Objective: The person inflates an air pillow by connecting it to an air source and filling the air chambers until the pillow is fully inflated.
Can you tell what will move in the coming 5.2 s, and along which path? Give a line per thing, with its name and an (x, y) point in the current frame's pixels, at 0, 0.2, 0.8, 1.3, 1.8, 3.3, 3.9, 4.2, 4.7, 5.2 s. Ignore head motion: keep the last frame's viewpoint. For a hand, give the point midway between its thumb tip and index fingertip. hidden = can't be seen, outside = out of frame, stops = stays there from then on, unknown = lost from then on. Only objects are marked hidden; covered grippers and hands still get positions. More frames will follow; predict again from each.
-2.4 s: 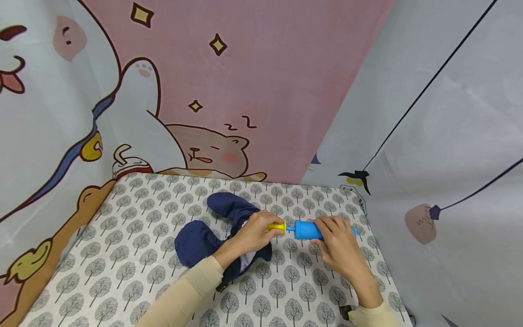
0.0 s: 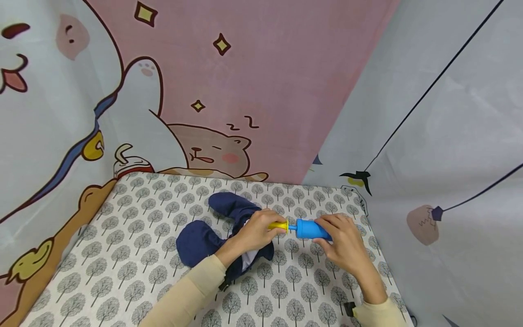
blue hand pump with yellow nozzle: (310, 229) (304, 230) (319, 236) (335, 235) (330, 234) (319, 235) (337, 237) (332, 235) (317, 233) (305, 231)
right hand: (320, 231) (315, 233) (331, 239) (353, 239) (347, 238) (333, 239) (355, 242) (349, 240) (329, 236) (315, 233)

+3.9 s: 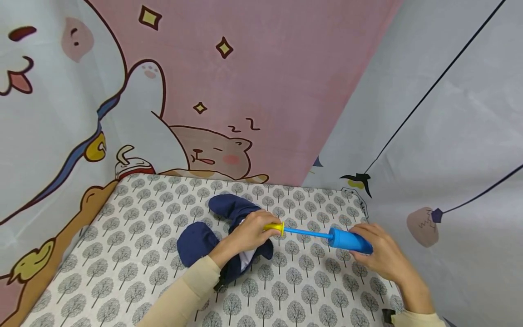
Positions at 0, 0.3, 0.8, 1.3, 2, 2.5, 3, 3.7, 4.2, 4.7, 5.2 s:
blue hand pump with yellow nozzle: (337, 238) (332, 237) (318, 234) (306, 233) (321, 234) (337, 235) (327, 234) (311, 232) (303, 232) (323, 233) (337, 234)
right hand: (356, 244) (349, 241) (330, 238) (315, 235) (334, 236) (355, 238) (340, 236) (321, 233) (312, 234) (337, 234) (355, 235)

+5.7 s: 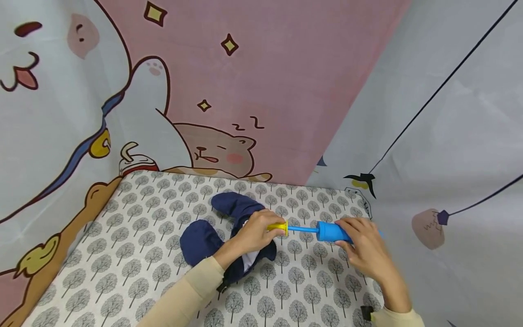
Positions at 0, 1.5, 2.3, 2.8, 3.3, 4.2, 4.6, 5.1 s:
blue hand pump with yellow nozzle: (328, 232) (327, 236) (331, 234) (320, 230) (310, 230) (329, 232) (340, 233) (328, 232)
right hand: (341, 233) (339, 238) (346, 237) (331, 233) (318, 231) (345, 234) (357, 234) (340, 233)

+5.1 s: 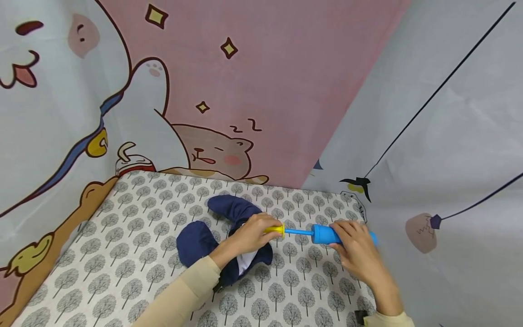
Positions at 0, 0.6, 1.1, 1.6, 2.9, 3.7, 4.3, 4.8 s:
blue hand pump with yellow nozzle: (324, 234) (309, 233) (307, 235) (329, 238) (309, 233) (320, 233) (338, 235) (324, 236)
right hand: (335, 236) (318, 234) (316, 238) (344, 242) (317, 235) (333, 236) (354, 238) (336, 238)

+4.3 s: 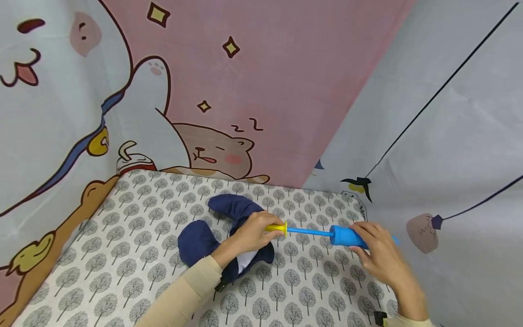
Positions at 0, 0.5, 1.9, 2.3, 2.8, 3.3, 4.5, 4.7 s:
blue hand pump with yellow nozzle: (339, 235) (325, 236) (330, 235) (341, 237) (327, 237) (313, 234) (344, 240) (340, 242)
right hand: (355, 238) (337, 238) (344, 238) (358, 239) (339, 238) (321, 236) (360, 242) (356, 243)

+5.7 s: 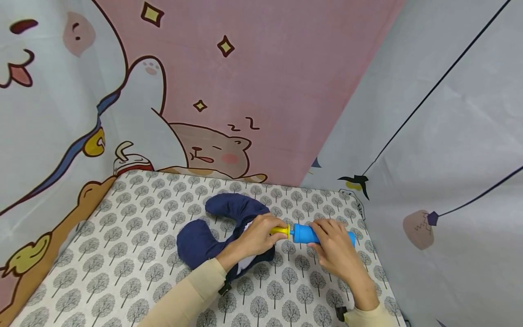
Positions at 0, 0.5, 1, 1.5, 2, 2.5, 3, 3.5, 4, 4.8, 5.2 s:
blue hand pump with yellow nozzle: (307, 234) (327, 234) (336, 235) (319, 234) (305, 232) (328, 234) (335, 237) (317, 235) (305, 234) (341, 238) (335, 238)
right hand: (315, 235) (339, 236) (349, 236) (328, 235) (313, 234) (340, 236) (348, 239) (325, 237) (312, 236) (356, 240) (347, 239)

